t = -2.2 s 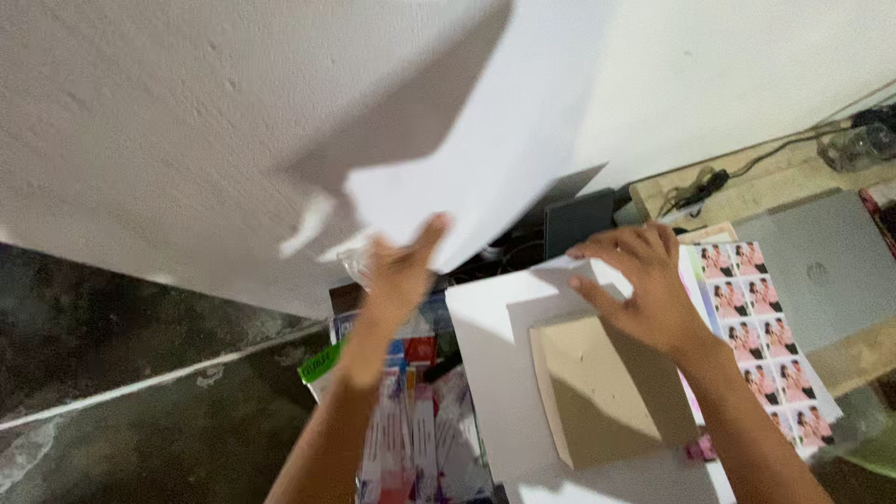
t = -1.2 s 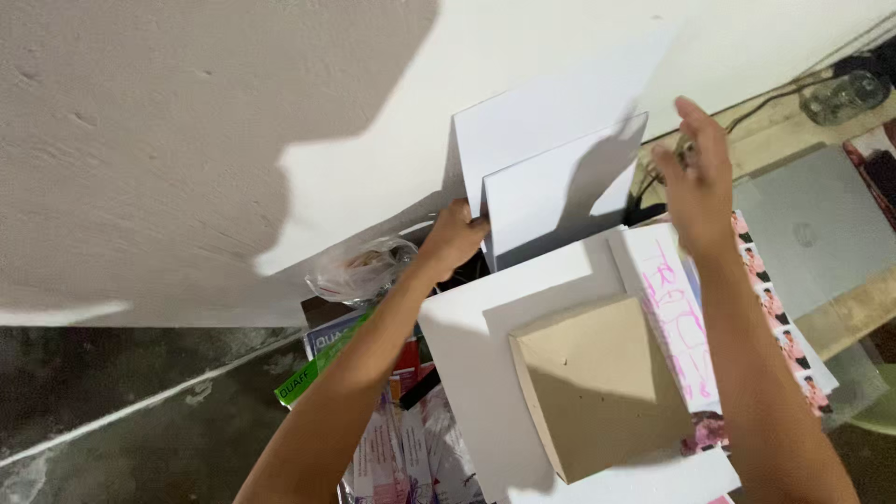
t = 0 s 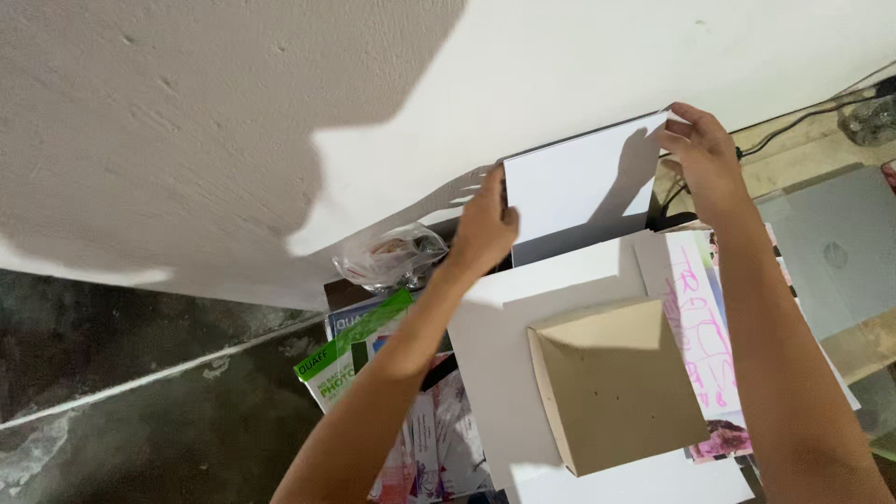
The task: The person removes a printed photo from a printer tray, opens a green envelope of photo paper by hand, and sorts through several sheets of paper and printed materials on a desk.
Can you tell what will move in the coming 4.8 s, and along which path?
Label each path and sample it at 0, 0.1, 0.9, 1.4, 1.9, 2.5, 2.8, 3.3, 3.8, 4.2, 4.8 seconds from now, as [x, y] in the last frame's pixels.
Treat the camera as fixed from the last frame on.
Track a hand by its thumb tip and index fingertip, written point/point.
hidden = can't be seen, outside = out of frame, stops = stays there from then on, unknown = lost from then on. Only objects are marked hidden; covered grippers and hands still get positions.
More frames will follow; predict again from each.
plain white paper: [581, 185] [578, 185] [542, 238] stops
clear plastic sleeve of colorful prints: [431, 434] [431, 434] [431, 434] [381, 418] [290, 413] [648, 362] [638, 337] [598, 410] stops
green photo paper pack: [344, 364] [344, 364] [344, 364] [344, 364] [344, 364] [395, 409] [420, 395] [348, 402] [331, 455] [346, 474] [386, 479]
left hand: [513, 210]/[505, 163] [515, 204]/[498, 160] [325, 318]/[321, 307] [350, 439]/[342, 434] [222, 487]/[230, 465] [347, 415]/[342, 384] [366, 417]/[366, 413] [270, 432]/[273, 416] [257, 467]/[266, 449] [274, 479]/[283, 458] [289, 473]/[229, 435]
right hand: [659, 140]/[667, 113] [660, 126]/[662, 114] [574, 215]/[623, 175] [394, 461]/[401, 426] [390, 503]/[390, 450] [676, 419]/[694, 392] [693, 392]/[751, 376] [309, 473]/[293, 424] [358, 407]/[362, 394] [383, 457]/[371, 427] [424, 500]/[433, 483]

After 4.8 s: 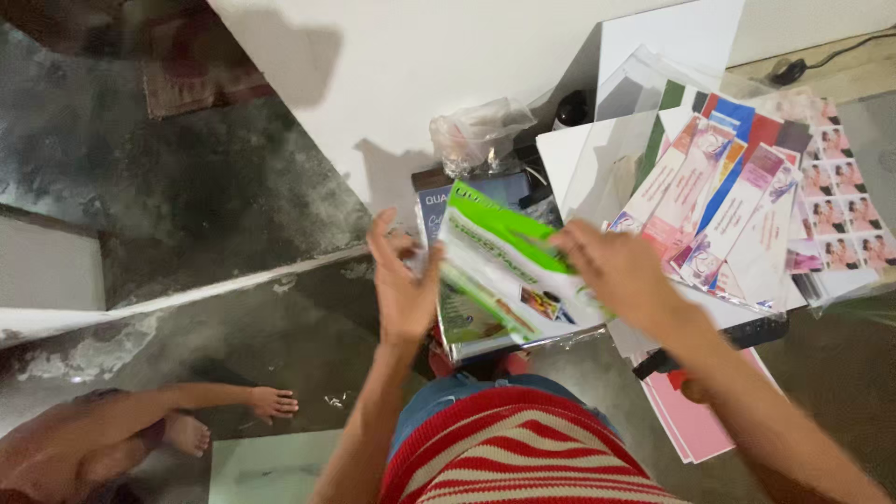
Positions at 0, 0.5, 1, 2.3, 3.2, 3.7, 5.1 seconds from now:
green photo paper pack: [511, 266] [505, 275] [510, 295] [520, 292] [519, 281] stops
left hand: [435, 251]/[389, 217] [486, 283]/[452, 205] [481, 298]/[469, 239] [485, 296]/[469, 231] [490, 292]/[510, 269] [503, 284]/[505, 268] [495, 291]/[490, 267]
right hand: [559, 252]/[563, 246] [555, 247]/[551, 242] [551, 293]/[519, 271] [529, 305]/[520, 262] [527, 303]/[516, 258] [524, 317]/[517, 255] [553, 298]/[531, 276]

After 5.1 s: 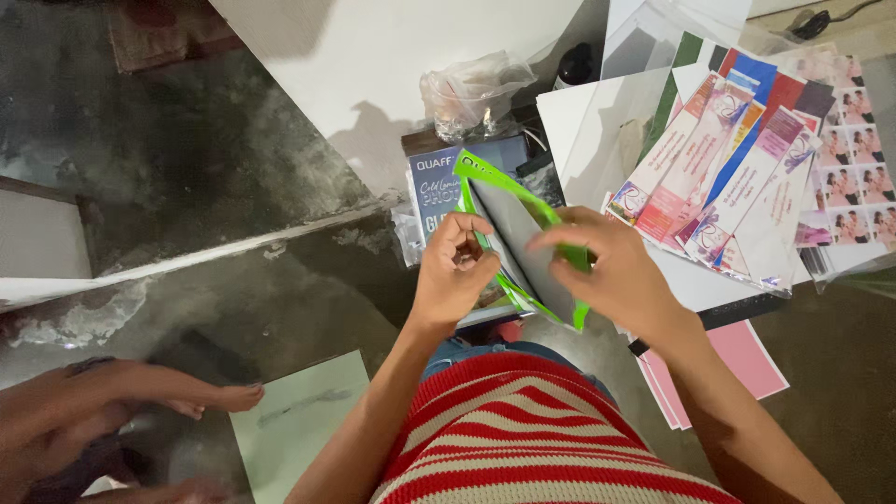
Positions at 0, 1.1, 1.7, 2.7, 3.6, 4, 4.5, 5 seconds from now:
green photo paper pack: [518, 245] [509, 253] [493, 223] [497, 241] [443, 279] [479, 276] [452, 228] [452, 228]
glossy white photo paper sheets: [515, 245] [502, 205] [767, 84] [714, 169] [735, 180] [733, 191] [648, 215] [626, 208]
left hand: [494, 259]/[489, 234] [512, 254]/[473, 206] [487, 205]/[450, 134] [492, 248]/[461, 195] [394, 253]/[398, 252] [459, 173]/[449, 133] [546, 189]/[532, 166] [493, 227]/[512, 229]
right hand: [555, 266]/[532, 243] [552, 253]/[565, 250] [773, 188]/[778, 163] [535, 328]/[522, 254] [756, 222]/[803, 216] [795, 239]/[842, 225] [708, 261]/[735, 228] [697, 250]/[731, 216]

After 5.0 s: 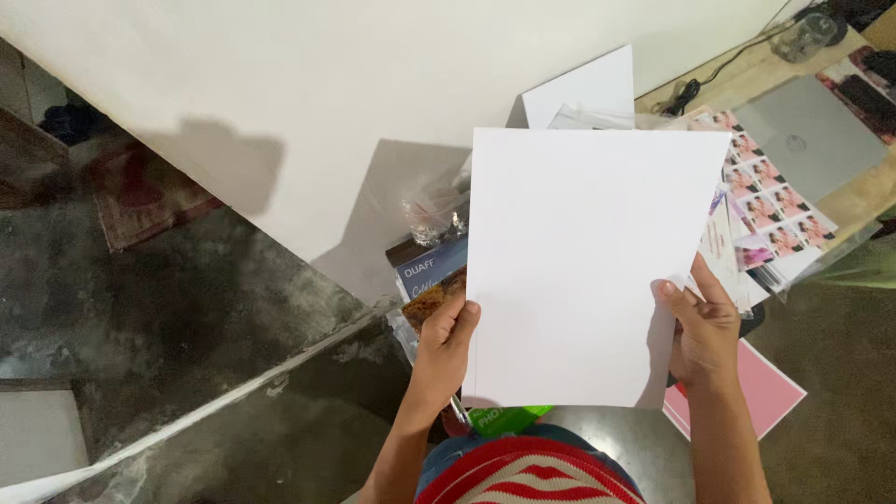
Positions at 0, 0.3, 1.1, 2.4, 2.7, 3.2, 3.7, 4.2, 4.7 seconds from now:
clear plastic sleeve of colorful prints: [717, 238] [717, 238] [717, 238] [717, 238] [673, 232] [665, 212] [651, 218] stops
glossy white photo paper sheets: [581, 266] [561, 280] [557, 297] [496, 303] [473, 286] [476, 264] [501, 259] [405, 296] [284, 313]
left hand: [474, 306]/[493, 303] [460, 317]/[474, 335] [456, 319]/[464, 344] [416, 326]/[425, 316] [411, 326]/[411, 299] [411, 320]/[405, 301] [437, 311]/[434, 301] [368, 379]/[383, 374] [247, 400]/[266, 398]
right hand: [660, 286]/[679, 250] [645, 290]/[660, 255] [641, 311]/[657, 277] [575, 336]/[572, 313] [634, 248]/[682, 207] [604, 244]/[631, 208] [612, 249]/[606, 233] [482, 298]/[483, 297] [373, 325]/[378, 328]

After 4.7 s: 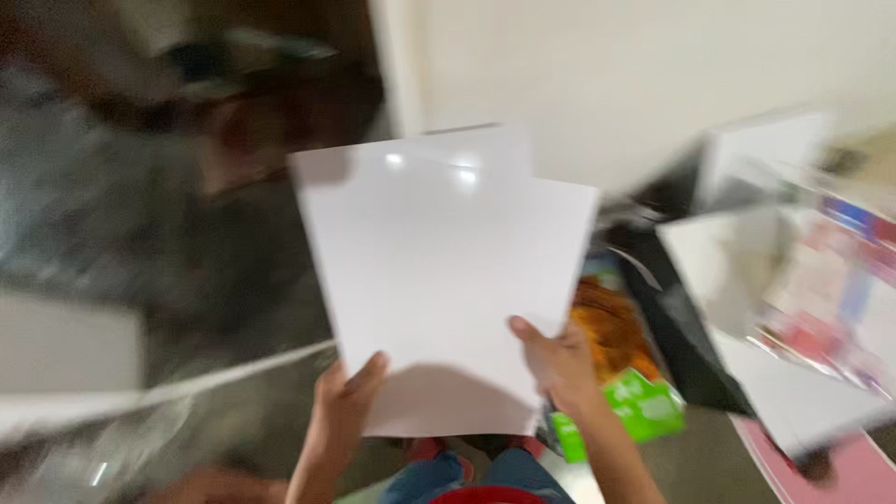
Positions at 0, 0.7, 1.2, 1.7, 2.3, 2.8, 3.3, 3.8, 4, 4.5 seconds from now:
clear plastic sleeve of colorful prints: [833, 294] [833, 294] [842, 302] [824, 299] [829, 294] [768, 300] [756, 299] [764, 296] [769, 296] [779, 299]
glossy white photo paper sheets: [445, 287] [620, 266] [597, 245] [581, 250] [586, 247] [561, 251] [574, 247] [578, 251] [575, 251] [569, 257]
left hand: [375, 362]/[384, 364] [534, 295]/[519, 315] [543, 298]/[534, 301] [534, 309]/[525, 297] [543, 306]/[528, 297] [536, 306]/[514, 294] [544, 310]/[520, 298] [546, 313]/[532, 310] [542, 316]/[527, 312] [544, 320]/[531, 327]
right hand: [513, 321]/[510, 325] [704, 326]/[693, 331] [789, 300]/[835, 278] [762, 302]/[801, 281] [784, 301]/[801, 281] [872, 204]/[859, 194] [831, 226]/[820, 198] [842, 192]/[825, 198] [832, 201]/[825, 198] [830, 180]/[813, 196]

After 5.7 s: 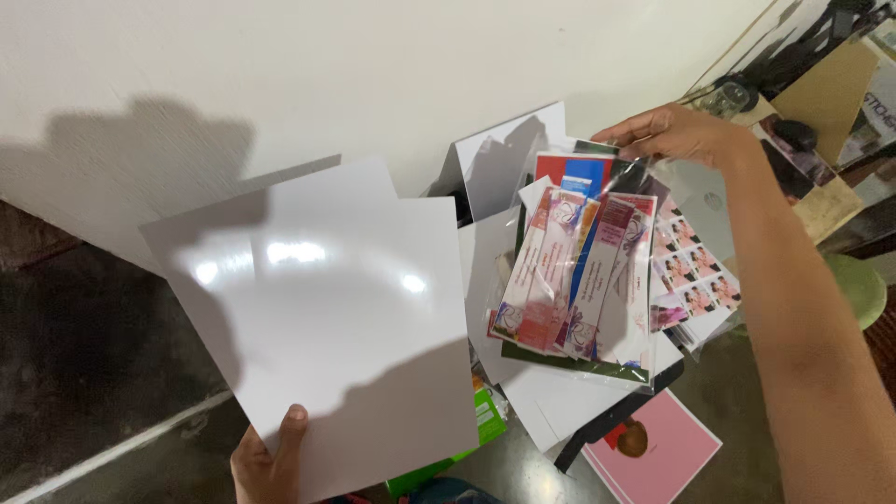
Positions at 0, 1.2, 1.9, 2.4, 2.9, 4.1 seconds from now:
clear plastic sleeve of colorful prints: [578, 262] [589, 304] [578, 324] [579, 313] [557, 328] [557, 328]
glossy white photo paper sheets: [329, 322] [466, 356] [436, 331] [321, 322] [343, 298] [611, 202]
left hand: [296, 405]/[295, 410] [405, 411]/[415, 402] [377, 382]/[383, 404] [285, 413]/[299, 420] [317, 401]/[334, 404] [464, 233]/[468, 194]
right hand: [619, 163]/[597, 139] [556, 184]/[556, 194] [564, 172]/[563, 221] [584, 231]/[572, 213] [445, 248]/[463, 252] [612, 246]/[641, 229]

